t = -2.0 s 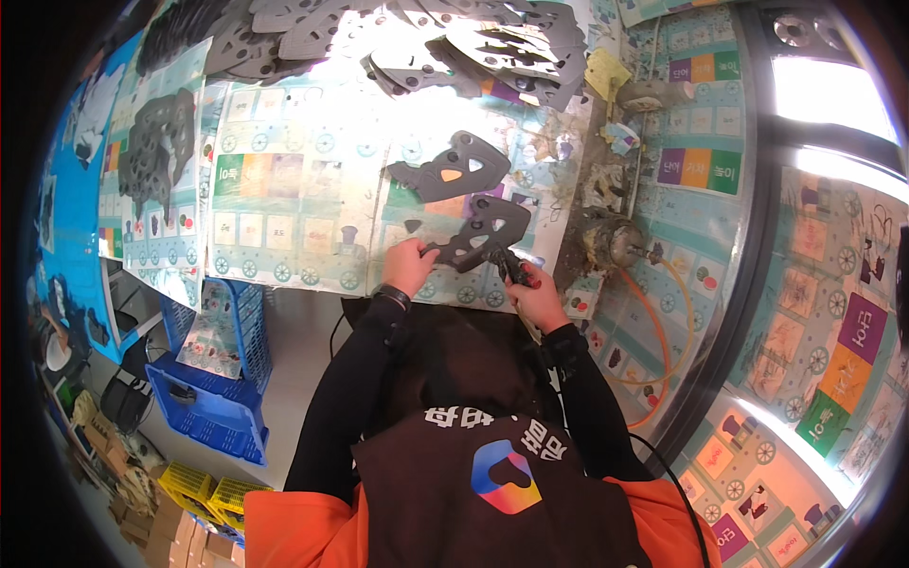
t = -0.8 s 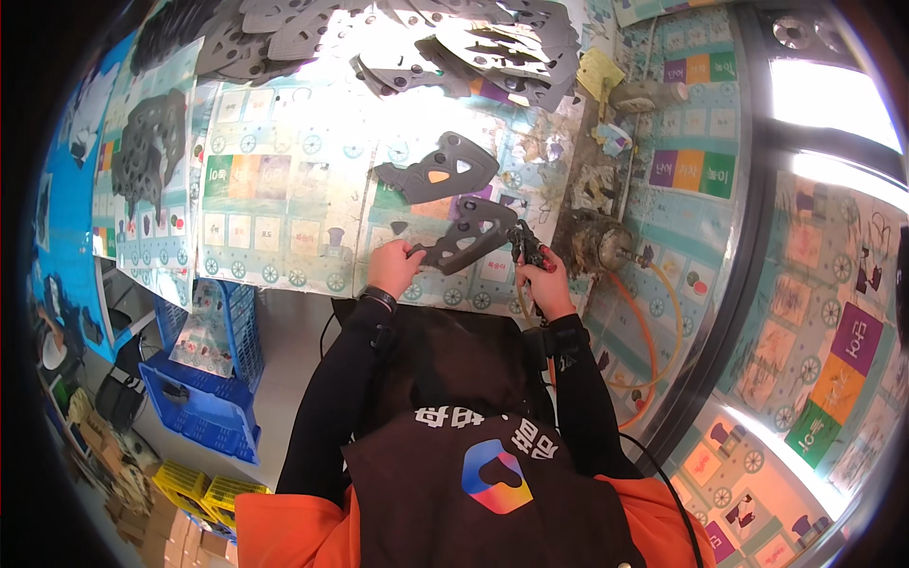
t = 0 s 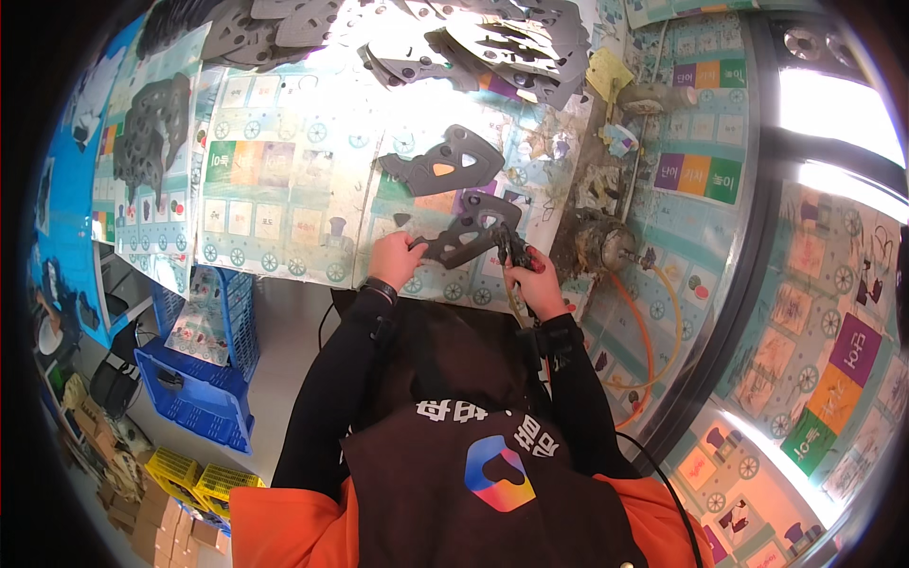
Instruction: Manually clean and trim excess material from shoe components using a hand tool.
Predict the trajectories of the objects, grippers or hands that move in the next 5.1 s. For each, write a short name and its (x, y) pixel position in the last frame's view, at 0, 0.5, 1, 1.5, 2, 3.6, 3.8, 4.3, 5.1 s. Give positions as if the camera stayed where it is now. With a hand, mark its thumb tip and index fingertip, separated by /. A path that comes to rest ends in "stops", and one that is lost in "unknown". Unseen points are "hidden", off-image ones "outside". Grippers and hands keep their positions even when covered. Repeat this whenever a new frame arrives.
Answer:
black pneumatic hand tool with hose: (516, 250) (505, 253) (499, 262) (498, 265) (476, 270) (495, 266) (477, 273) stops
gray perforated shoe panel: (447, 163) (447, 163) (447, 163) (447, 163) (447, 163) (471, 224) stops
right hand: (509, 270)/(510, 263) (502, 271)/(501, 264) (493, 280)/(493, 273) (494, 285)/(492, 277) (475, 289)/(472, 274) (495, 289)/(491, 275) (476, 290)/(473, 280) (470, 287)/(468, 277) (471, 284)/(470, 276)

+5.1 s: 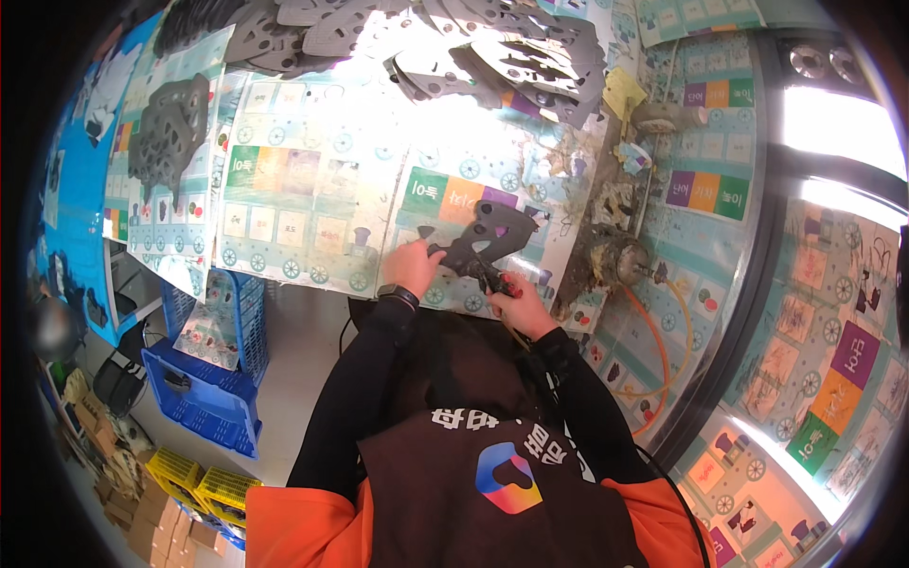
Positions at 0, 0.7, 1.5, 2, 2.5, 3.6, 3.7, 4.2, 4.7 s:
black pneumatic hand tool with hose: (493, 280) (505, 275) (533, 260) (545, 252) (535, 249) (520, 261) (516, 262) (509, 269) (505, 271)
right hand: (489, 295)/(489, 288) (501, 294)/(501, 288) (526, 274)/(526, 271) (537, 267)/(537, 263) (528, 263)/(527, 261) (514, 276)/(513, 274) (512, 277)/(511, 275) (505, 285)/(504, 282) (501, 286)/(500, 283)

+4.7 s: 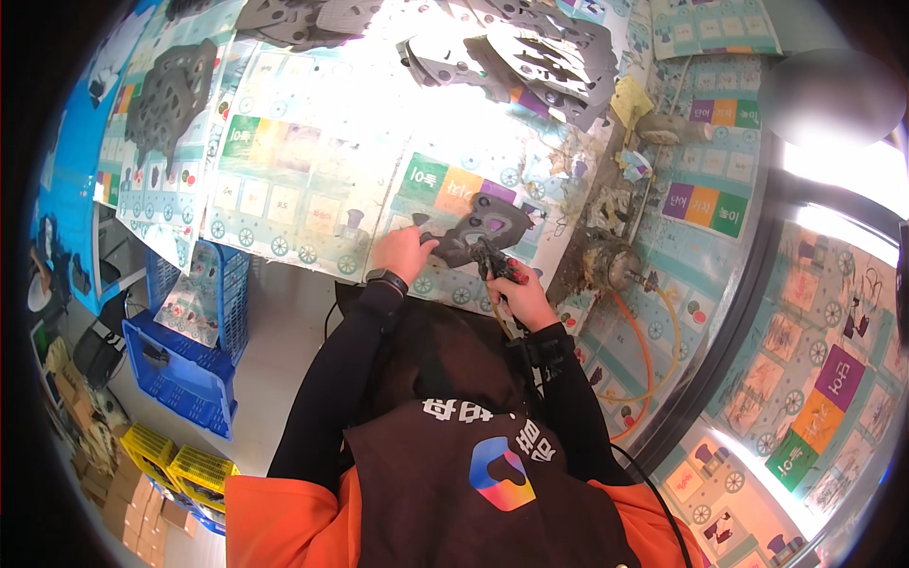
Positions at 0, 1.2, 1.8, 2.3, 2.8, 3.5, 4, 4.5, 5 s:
black pneumatic hand tool with hose: (497, 264) (536, 257) (551, 290) (555, 262) (536, 277) (486, 283) (489, 282) (491, 281) (502, 279)
gray perforated shoe panel: hidden hidden (447, 75) (475, 167) (488, 224) (486, 236) stops
left hand: (434, 245)/(415, 245) (358, 110)/(331, 96) (422, 45)/(406, 36) (441, 182)/(420, 150) (444, 239)/(430, 241) (439, 252)/(423, 253) stops
right hand: (492, 279)/(491, 277) (530, 281)/(529, 268) (541, 310)/(544, 294) (545, 284)/(544, 270) (530, 303)/(527, 284) (489, 305)/(485, 292) (487, 300)/(485, 293) (491, 299)/(489, 293) (499, 298)/(494, 284)

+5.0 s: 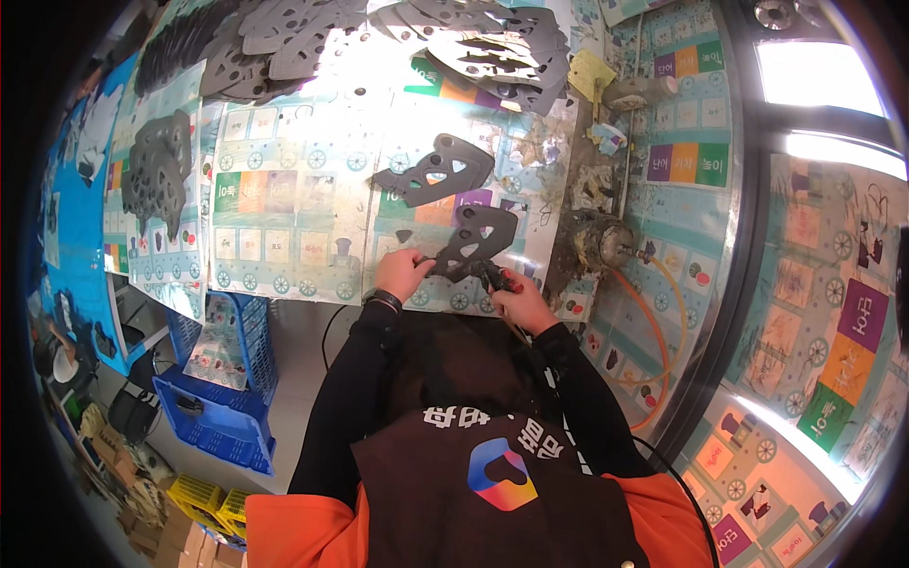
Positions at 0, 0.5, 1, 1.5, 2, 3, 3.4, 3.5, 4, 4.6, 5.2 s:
black pneumatic hand tool with hose: (496, 278) (509, 266) (521, 256) (530, 248) (517, 246) (507, 258) (501, 264) (499, 265) (500, 271) (494, 275) (531, 263)
gray perforated shoe panel: (474, 240) (475, 240) (475, 240) (474, 240) (475, 239) (474, 240) (475, 240) (475, 240) (474, 240) (478, 239) (310, 189)
left hand: (433, 263)/(418, 266) (432, 263)/(419, 266) (433, 264)/(419, 268) (432, 264)/(418, 268) (433, 264)/(420, 267) (433, 263)/(419, 267) (435, 263)/(420, 268) (435, 263)/(420, 267) (434, 262)/(419, 268) (435, 262)/(421, 267) (284, 247)/(288, 242)
right hand: (495, 297)/(490, 285) (511, 286)/(505, 280) (517, 273)/(515, 268) (524, 268)/(522, 262) (512, 264)/(510, 259) (506, 278)/(504, 273) (496, 282)/(495, 276) (497, 285)/(494, 278) (499, 290)/(496, 285) (491, 294)/(487, 287) (538, 290)/(527, 273)

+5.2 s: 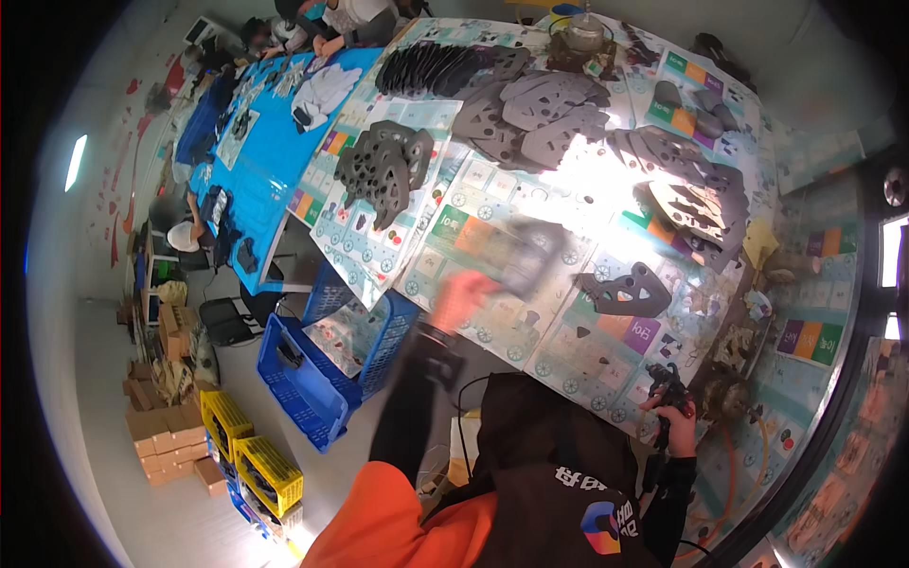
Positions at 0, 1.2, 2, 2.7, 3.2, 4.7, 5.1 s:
black pneumatic hand tool with hose: (668, 386) (678, 415) (625, 393) (623, 392) (627, 390) (667, 378) (669, 373)
gray perforated shoe panel: (626, 291) (684, 295) (630, 355) stops
left hand: (485, 290)/(489, 288) (655, 295)/(646, 303) (588, 358)/(571, 358) stops
right hand: (664, 409)/(661, 393) (664, 433)/(671, 415) (620, 408)/(619, 396) (619, 407)/(618, 400) (621, 406)/(621, 397) (657, 395)/(656, 388) (659, 389)/(660, 383)

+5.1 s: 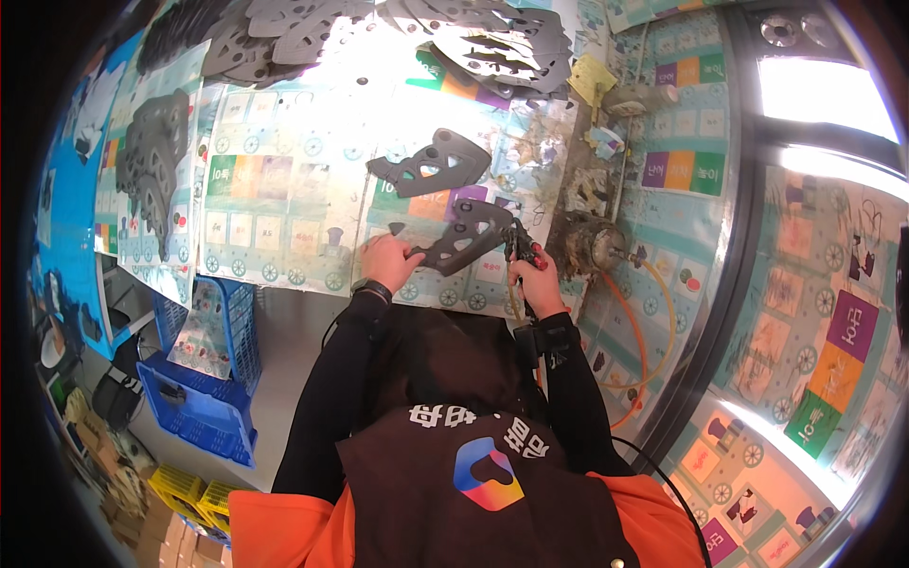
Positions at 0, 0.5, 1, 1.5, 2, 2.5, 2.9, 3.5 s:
black pneumatic hand tool with hose: (521, 244) (514, 246) (508, 252) (505, 256) (491, 265) (491, 269) (483, 269) (529, 261)
gray perforated shoe panel: (467, 236) (467, 235) (468, 236) (467, 235) (467, 235) (468, 234) (470, 234) (418, 213)
left hand: (421, 257)/(403, 263) (421, 257)/(404, 263) (422, 255)/(403, 261) (422, 255)/(403, 260) (422, 254)/(403, 260) (422, 254)/(404, 260) (424, 254)/(406, 260) (353, 249)/(350, 252)
right hand: (515, 265)/(514, 258) (508, 263)/(506, 256) (505, 269)/(503, 263) (502, 275)/(500, 269) (491, 283)/(488, 277) (493, 291)/(489, 283) (484, 291)/(479, 283) (531, 285)/(521, 268)

